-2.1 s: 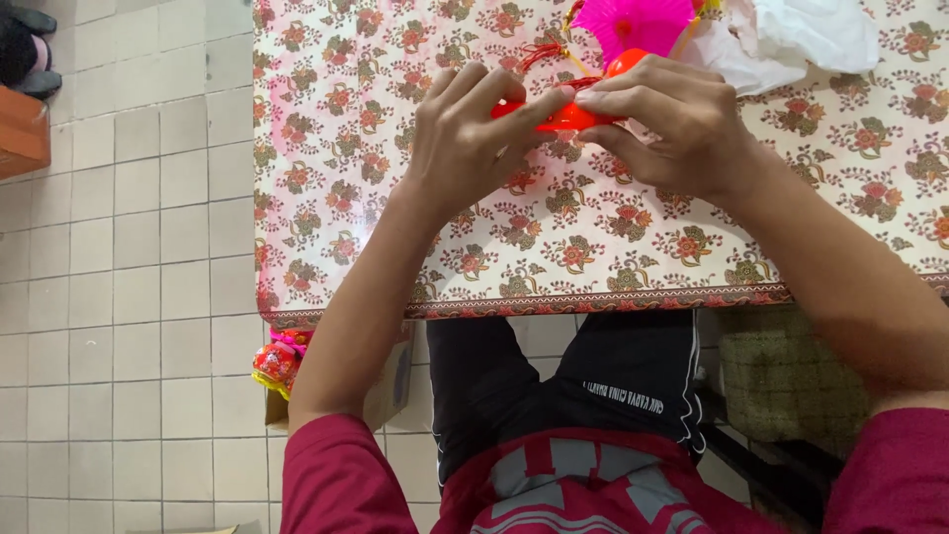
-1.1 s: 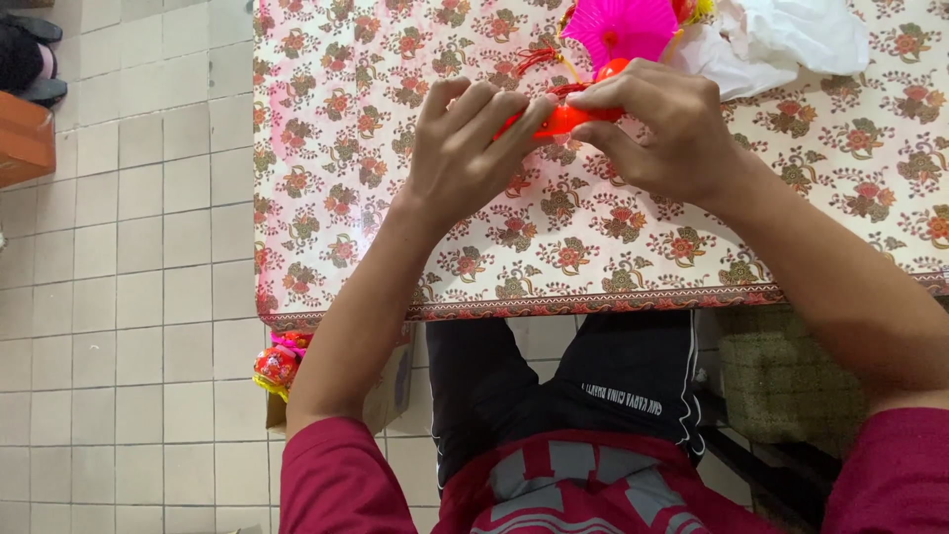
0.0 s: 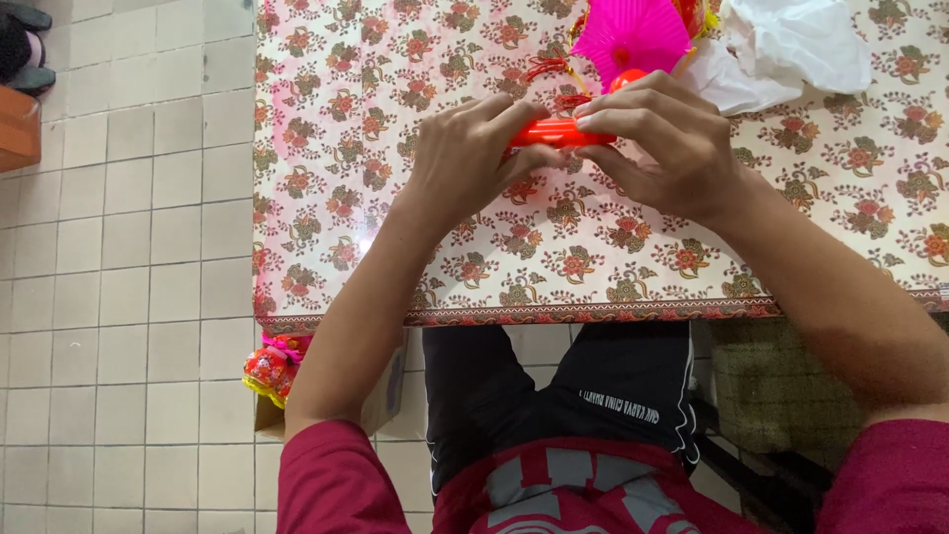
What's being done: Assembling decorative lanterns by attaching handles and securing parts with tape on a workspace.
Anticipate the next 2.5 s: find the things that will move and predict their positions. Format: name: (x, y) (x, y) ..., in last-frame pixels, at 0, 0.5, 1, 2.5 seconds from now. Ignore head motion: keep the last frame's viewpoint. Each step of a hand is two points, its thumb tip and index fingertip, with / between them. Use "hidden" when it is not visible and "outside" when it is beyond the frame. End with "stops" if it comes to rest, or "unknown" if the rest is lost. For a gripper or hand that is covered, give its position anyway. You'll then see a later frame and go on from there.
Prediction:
left hand: (556, 145)/(543, 116) (552, 119)/(558, 94) (548, 119)/(531, 97) (558, 120)/(544, 100)
right hand: (571, 149)/(585, 124) (595, 124)/(602, 101) (610, 124)/(626, 97) (616, 122)/(639, 93)

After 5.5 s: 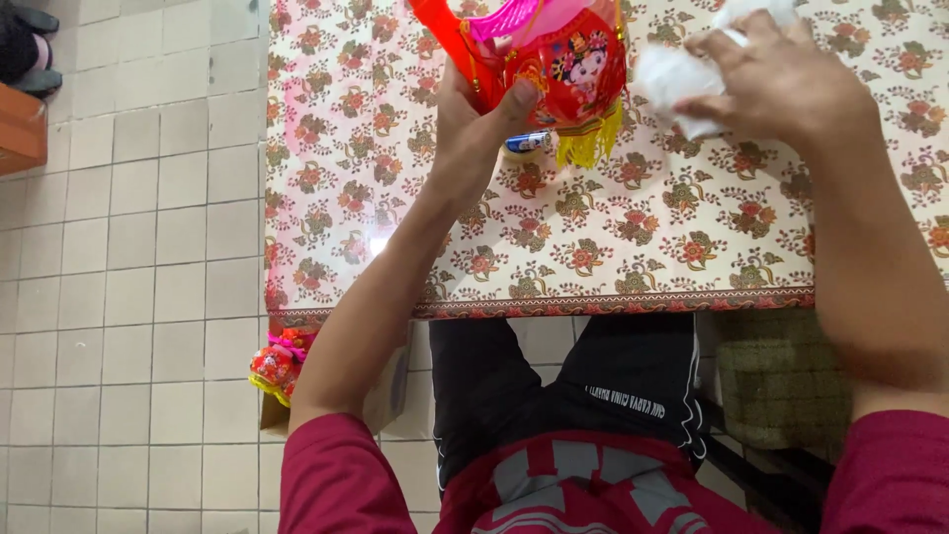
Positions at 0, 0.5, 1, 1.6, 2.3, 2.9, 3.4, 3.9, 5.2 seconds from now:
red toy lantern with pink roof and handle: (556, 62) (559, 65) (606, 85) (622, 89) (608, 94) (620, 83) (624, 93) (632, 88) (545, 40)
white wiping cloth: (697, 77) (611, 80) (723, 32) (721, 18) (742, 45) (743, 49) (749, 50) (748, 25) (640, 69)
left hand: (531, 87)/(516, 54) (571, 116)/(556, 71) (612, 147)/(592, 98) (609, 141)/(596, 84) (609, 158)/(595, 102) (613, 145)/(589, 86) (610, 148)/(594, 88) (613, 139)/(576, 75) (501, 50)/(482, 55)
right hand: (678, 109)/(695, 41) (599, 120)/(588, 115) (700, 58)/(671, 7) (698, 43)/(660, 55) (678, 95)/(676, 79) (712, 67)/(696, 52) (713, 76)/(690, 56) (728, 53)/(679, 34) (633, 47)/outside

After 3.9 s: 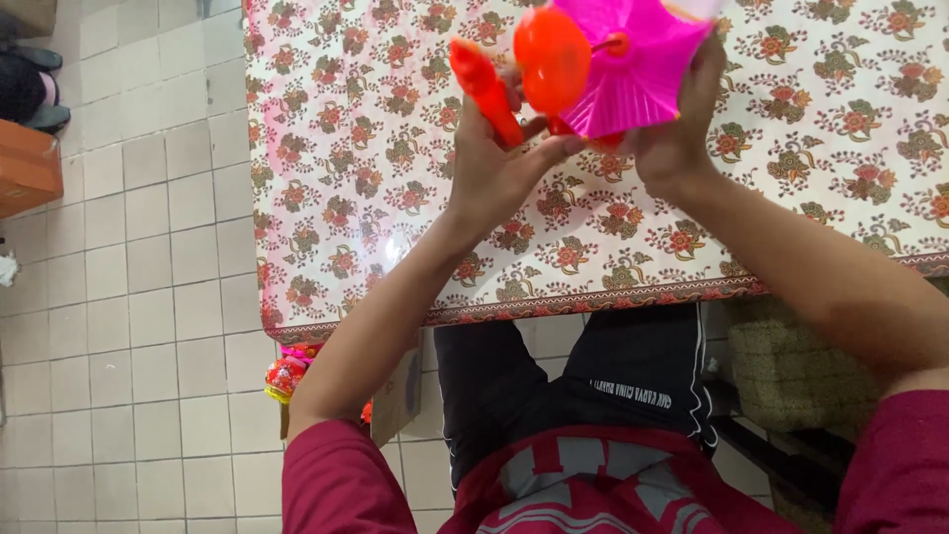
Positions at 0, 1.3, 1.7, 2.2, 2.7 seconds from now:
red toy lantern with pink roof and handle: (596, 82) (500, 43) (560, 35) (603, 49) (788, 98)
white wiping cloth: (703, 9) (598, 64) (711, 76) (711, 76) hidden
left hand: (580, 137)/(538, 75) (455, 59)/(441, 64) (455, 56)/(485, 47) (539, 71)/(526, 31) (742, 79)/(706, 70)
right hand: (691, 37)/(643, 21) (594, 40)/outside (578, 55)/outside (632, 91)/(680, 31) (807, 133)/(933, 48)

